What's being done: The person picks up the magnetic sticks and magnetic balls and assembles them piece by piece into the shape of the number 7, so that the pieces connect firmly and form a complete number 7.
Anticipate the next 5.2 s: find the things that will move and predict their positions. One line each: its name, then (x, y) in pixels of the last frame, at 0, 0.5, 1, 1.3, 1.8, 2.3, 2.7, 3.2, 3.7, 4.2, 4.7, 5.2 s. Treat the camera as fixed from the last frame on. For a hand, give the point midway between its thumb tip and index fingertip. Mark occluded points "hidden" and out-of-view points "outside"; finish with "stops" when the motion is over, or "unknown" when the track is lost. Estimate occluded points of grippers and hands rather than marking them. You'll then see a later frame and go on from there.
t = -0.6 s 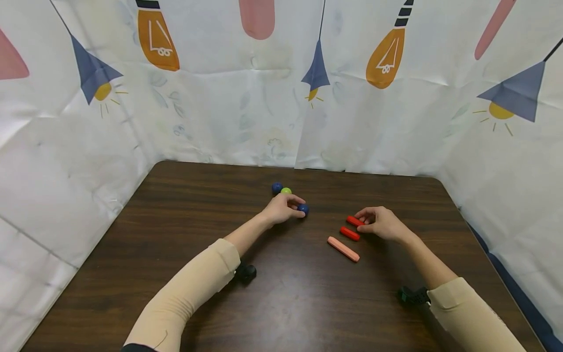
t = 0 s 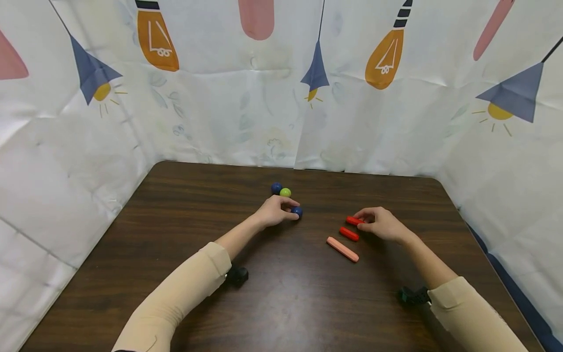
dark blue magnetic ball: (296, 211) (290, 212) (283, 212) (280, 212) (278, 212) stops
short red magnetic stick: (355, 221) (349, 217) (336, 216) (330, 214) (322, 214) (315, 214) (307, 215) (299, 215) (294, 213) stops
left hand: (290, 213) (283, 214) (277, 214) (274, 214) (271, 214) stops
right hand: (349, 224) (342, 220) (330, 219) (323, 217) (315, 217) (307, 217) (300, 219) (291, 218) (287, 215) (284, 215) stops

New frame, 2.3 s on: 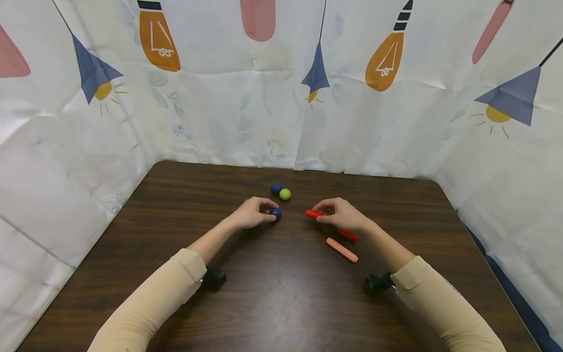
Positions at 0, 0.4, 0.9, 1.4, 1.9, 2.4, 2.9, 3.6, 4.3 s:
short red magnetic stick: (314, 215) (306, 216) (299, 215) (293, 214) (292, 214) stops
right hand: (306, 218) (299, 219) (290, 218) (286, 215) (284, 215) (281, 217) (282, 216) (285, 210) (286, 196)

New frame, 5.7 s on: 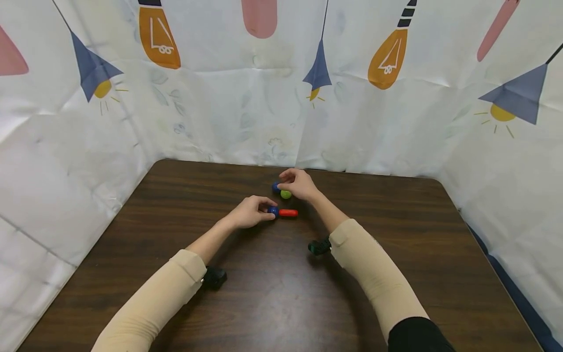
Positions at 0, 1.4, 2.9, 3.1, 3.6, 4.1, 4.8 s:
dark blue magnetic ball: (276, 187) (278, 186) (291, 184) (294, 186) (302, 192) (309, 199) (313, 207)
right hand: (270, 182) (265, 186) (279, 184) (282, 186) (290, 193) (297, 199) (302, 208)

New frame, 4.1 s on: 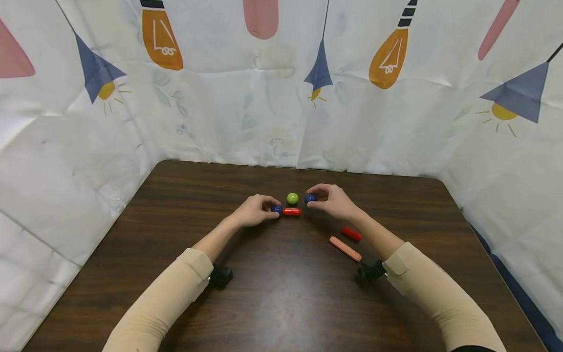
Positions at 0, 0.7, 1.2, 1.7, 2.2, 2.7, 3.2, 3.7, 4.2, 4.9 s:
dark blue magnetic ball: (311, 198) (315, 207) (312, 210) stops
right hand: (299, 199) (304, 208) (301, 212) (301, 213) (304, 212) (310, 209) (320, 212) (331, 216) (343, 219) (352, 228)

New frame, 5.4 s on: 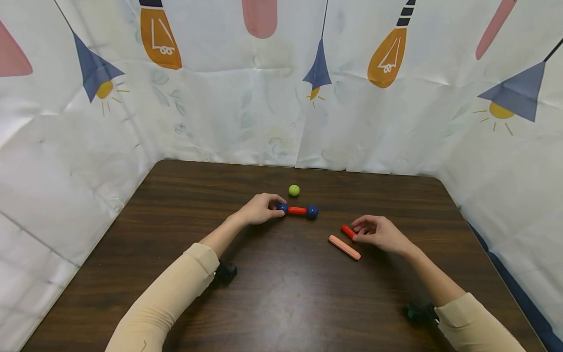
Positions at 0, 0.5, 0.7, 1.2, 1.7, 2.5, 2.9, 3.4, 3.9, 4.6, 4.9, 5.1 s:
short red magnetic stick: (350, 233) (349, 232) (349, 232) (348, 229) (340, 227) (322, 232) (316, 231) (306, 237) (298, 242) (292, 245) stops
right hand: (347, 235) (340, 235) (341, 235) (339, 232) (332, 231) (313, 236) (307, 235) (297, 241) (291, 246) (283, 248) stops

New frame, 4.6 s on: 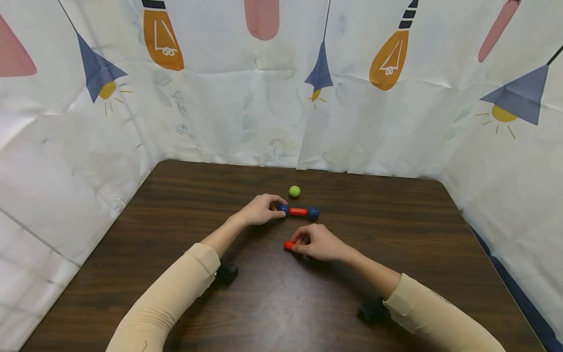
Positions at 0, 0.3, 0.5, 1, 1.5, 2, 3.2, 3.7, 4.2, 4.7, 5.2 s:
right hand: (283, 249) (282, 250) (283, 250) (287, 248) (299, 243) (308, 239) (330, 237) (330, 245) (330, 250) stops

